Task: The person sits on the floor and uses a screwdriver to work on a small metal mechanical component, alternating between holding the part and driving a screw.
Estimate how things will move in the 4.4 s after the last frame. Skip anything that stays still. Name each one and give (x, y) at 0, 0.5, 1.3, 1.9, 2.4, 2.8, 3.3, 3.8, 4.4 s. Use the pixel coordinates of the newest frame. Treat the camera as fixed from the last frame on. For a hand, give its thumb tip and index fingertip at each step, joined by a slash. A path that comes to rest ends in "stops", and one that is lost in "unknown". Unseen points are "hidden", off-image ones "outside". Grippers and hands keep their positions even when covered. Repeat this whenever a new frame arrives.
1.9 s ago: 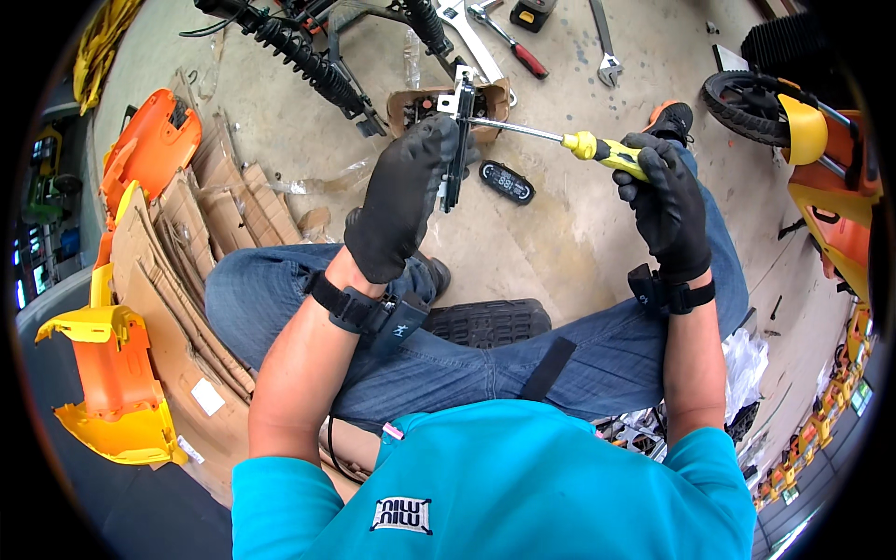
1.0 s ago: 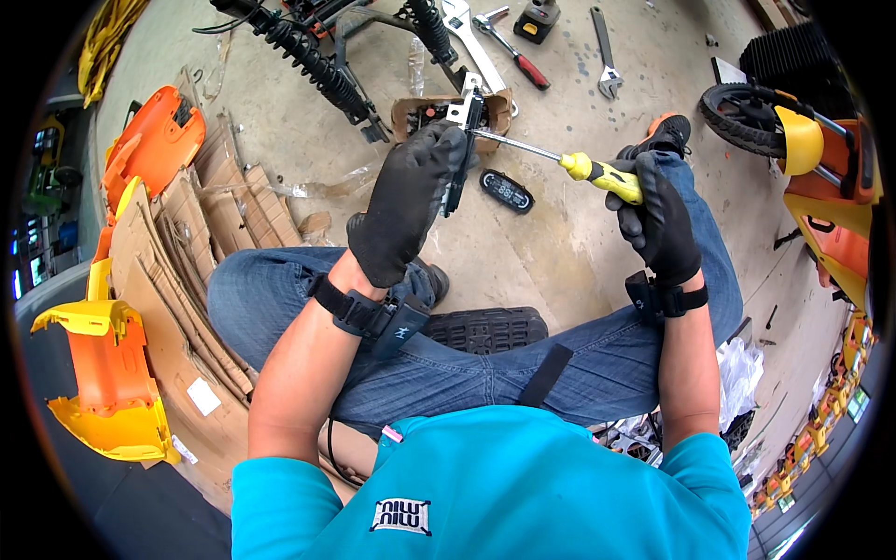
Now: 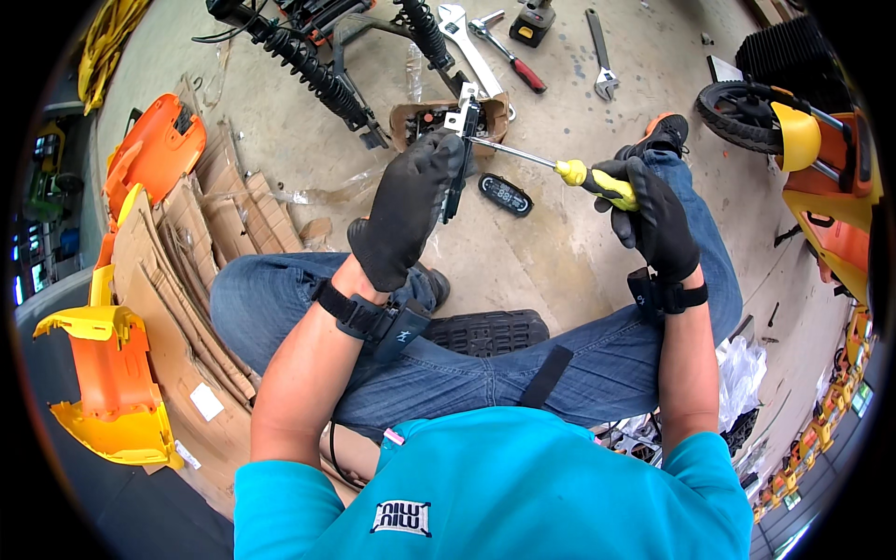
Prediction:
yellow and black screwdriver: (571, 172) (572, 171) (576, 168) (567, 173) (572, 168) (578, 166) (573, 168) (527, 185) (518, 176)
black and silver metal bracket assembly: (461, 151) (461, 153) (465, 154) (460, 153) (462, 152) (461, 153) (487, 183) (495, 196) (496, 201)
left hand: (460, 150)/(476, 149) (458, 151)/(473, 148) (461, 150)/(474, 150) (453, 146)/(470, 147) (458, 148)/(472, 146) (454, 144)/(472, 148) (484, 181)/(492, 182) (494, 190)/(505, 188) (502, 197)/(503, 190)
right hand: (636, 166)/(604, 168) (643, 166)/(607, 172) (641, 174)/(615, 163) (628, 179)/(605, 173) (631, 182)/(610, 167) (643, 181)/(624, 159) (535, 216)/(540, 193) (511, 210)/(520, 175) (516, 207)/(524, 183)

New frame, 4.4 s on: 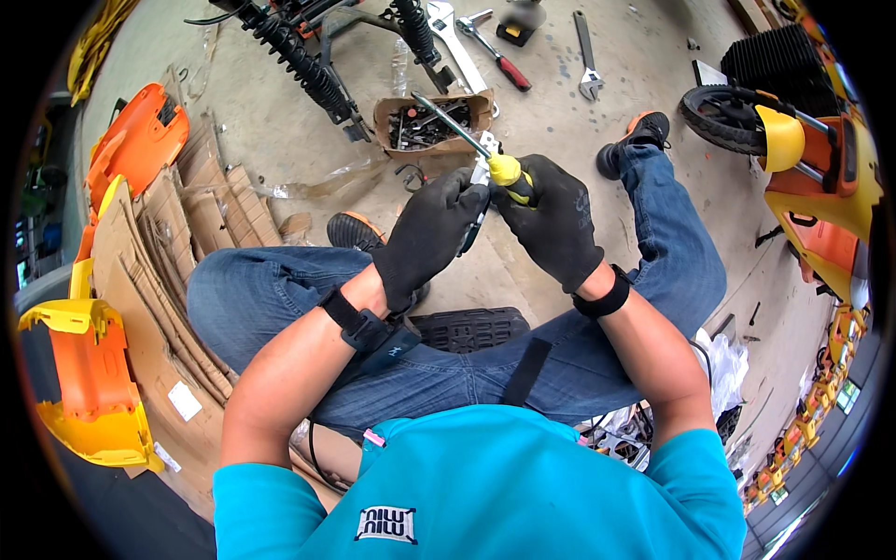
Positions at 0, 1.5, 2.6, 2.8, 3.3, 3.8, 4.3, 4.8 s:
yellow and black screwdriver: (501, 168) (519, 162) (553, 139) (567, 147) (555, 147) (554, 150) (542, 170) (533, 176)
black and silver metal bracket assembly: (479, 193) (457, 166) (432, 132) (431, 132) (433, 127) (435, 125) (433, 125) (427, 114)
left hand: (485, 189)/(485, 183) (460, 153)/(466, 153) (414, 123)/(441, 119) (411, 122)/(443, 117) (415, 118)/(448, 112) (417, 118)/(445, 112) (428, 142)/(430, 115) (423, 135)/(431, 111)
right hand: (499, 199)/(508, 175) (516, 196)/(523, 201) (612, 174)/(605, 144) (636, 151)/(619, 131) (627, 149)/(607, 135) (625, 151)/(608, 138) (610, 161)/(593, 174) (599, 168)/(583, 195)

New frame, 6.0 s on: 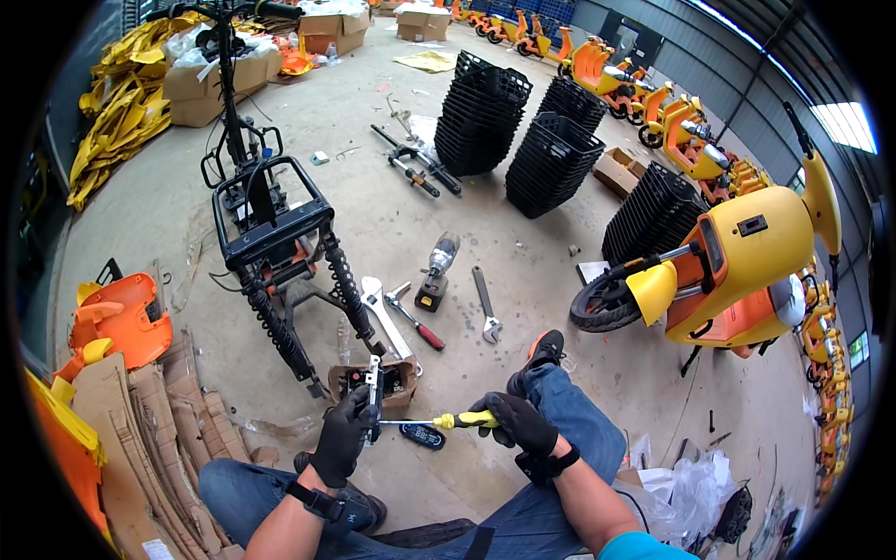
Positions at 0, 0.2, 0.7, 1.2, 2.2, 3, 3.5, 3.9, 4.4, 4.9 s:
yellow and black screwdriver: (445, 421) (447, 418) (446, 418) (445, 418) (446, 418) (452, 405) stops
right hand: (486, 406)/(476, 413) (483, 413)/(478, 402) (486, 399)/(475, 399) (491, 398)/(476, 401) (490, 398)/(474, 405) (498, 392)/(486, 383) stops

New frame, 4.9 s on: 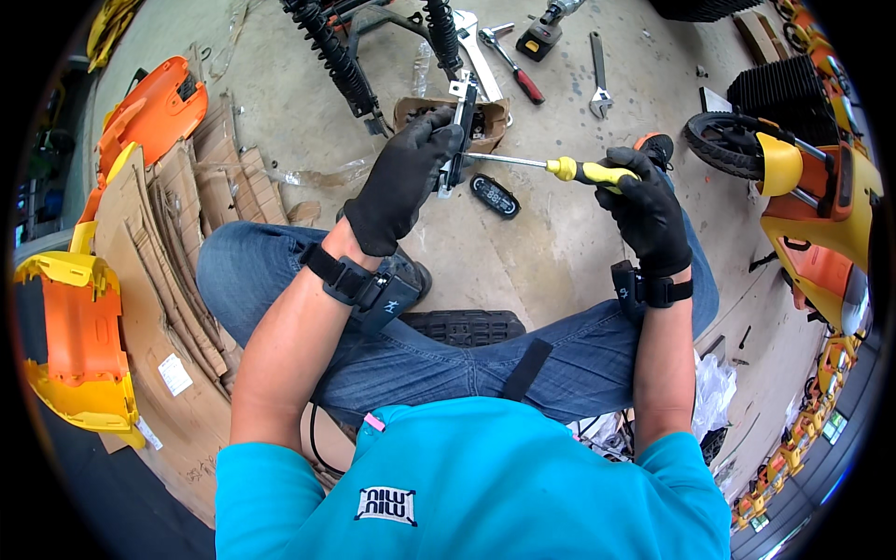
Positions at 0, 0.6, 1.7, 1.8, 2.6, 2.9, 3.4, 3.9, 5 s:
yellow and black screwdriver: (563, 168) (565, 168) (522, 206) (525, 196) (517, 195) (515, 198) (528, 178) (533, 171) (592, 143)
black and silver metal bracket assembly: (459, 133) (459, 136) (493, 189) (493, 192) (496, 194) (496, 196) (461, 138) (459, 138) (452, 128)
left hand: (458, 121)/(466, 121) (456, 124)/(466, 125) (501, 190)/(506, 183) (502, 191)/(505, 183) (501, 203)/(507, 192) (503, 208)/(503, 196) (456, 128)/(469, 127) (457, 126)/(465, 130) (435, 110)/(465, 110)
right hand: (633, 166)/(610, 154) (629, 164)/(608, 160) (493, 228)/(510, 203) (496, 226)/(508, 205) (509, 227)/(513, 205) (511, 229)/(512, 210) (513, 205)/(522, 209) (519, 199)/(524, 197) (636, 171)/(627, 147)

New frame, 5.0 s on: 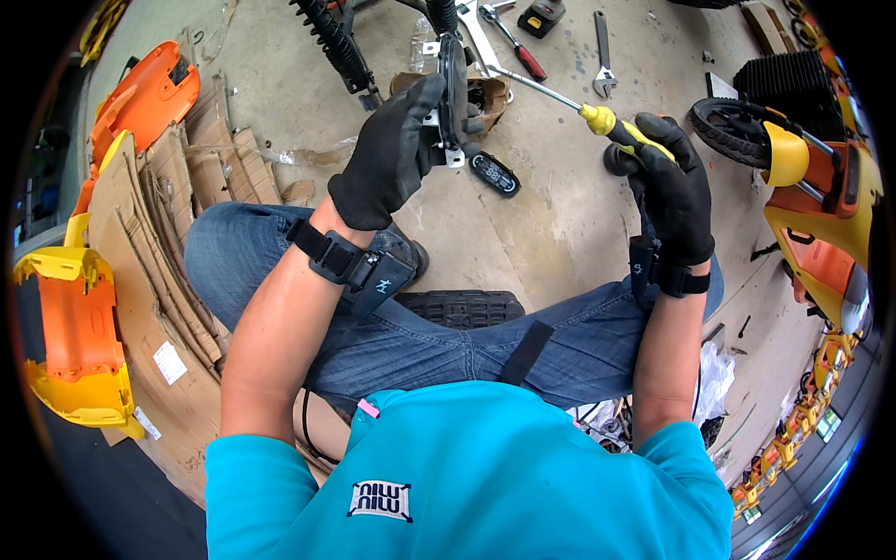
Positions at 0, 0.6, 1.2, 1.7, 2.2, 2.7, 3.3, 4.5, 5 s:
yellow and black screwdriver: (598, 119) (580, 144) (581, 148) (572, 152) (565, 156) stops
black and silver metal bracket assembly: (449, 101) (455, 95) (460, 92) (459, 84) (459, 82) (460, 86) (456, 94) stops
left hand: (432, 82)/(464, 83) (451, 95)/(469, 84) (469, 103)/(467, 77) (467, 107)/(459, 70) (464, 106)/(453, 65) (466, 110)/(457, 79) (469, 110)/(461, 85) stops
right hand: (645, 150)/(635, 125) (639, 148)/(628, 136) (642, 147)/(627, 138) (635, 141)/(612, 151) (630, 147)/(606, 162) (614, 155)/(602, 148) (612, 153)/(600, 140) (629, 143)/(606, 132) (633, 142)/(609, 132)

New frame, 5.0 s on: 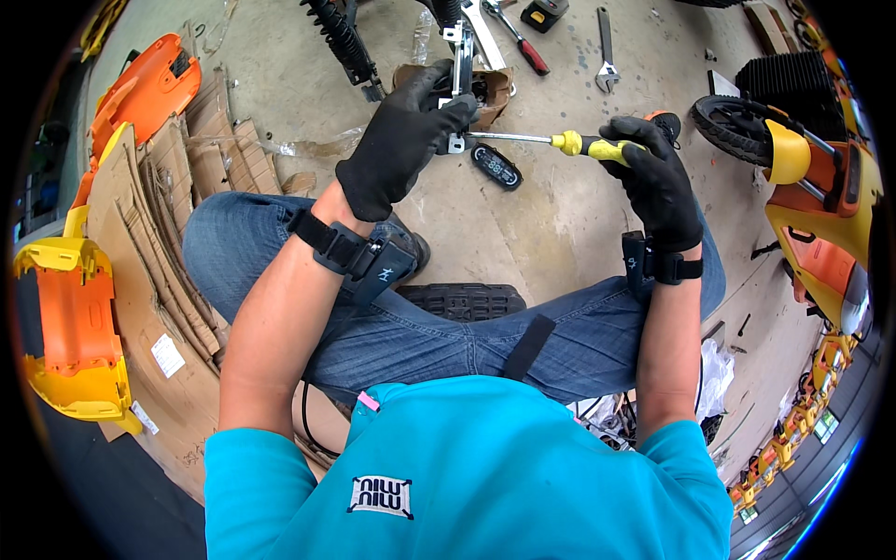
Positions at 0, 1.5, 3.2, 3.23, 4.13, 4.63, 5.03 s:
yellow and black screwdriver: (568, 141) (576, 144) (567, 148) (570, 149) (563, 142) (539, 165) (513, 179)
black and silver metal bracket assembly: (461, 85) (469, 91) (461, 92) (462, 92) (467, 96) (476, 105) (478, 122)
left hand: (476, 102)/(466, 80) (478, 108)/(475, 87) (474, 111)/(468, 83) (475, 111)/(469, 83) (476, 113)/(474, 87) (491, 119)/(485, 101) (490, 125)/(489, 119)
right hand: (637, 133)/(614, 124) (646, 135)/(624, 121) (632, 137)/(609, 135) (633, 138)/(610, 136) (631, 147)/(618, 128) (505, 168)/(517, 151) (491, 172)/(502, 158)

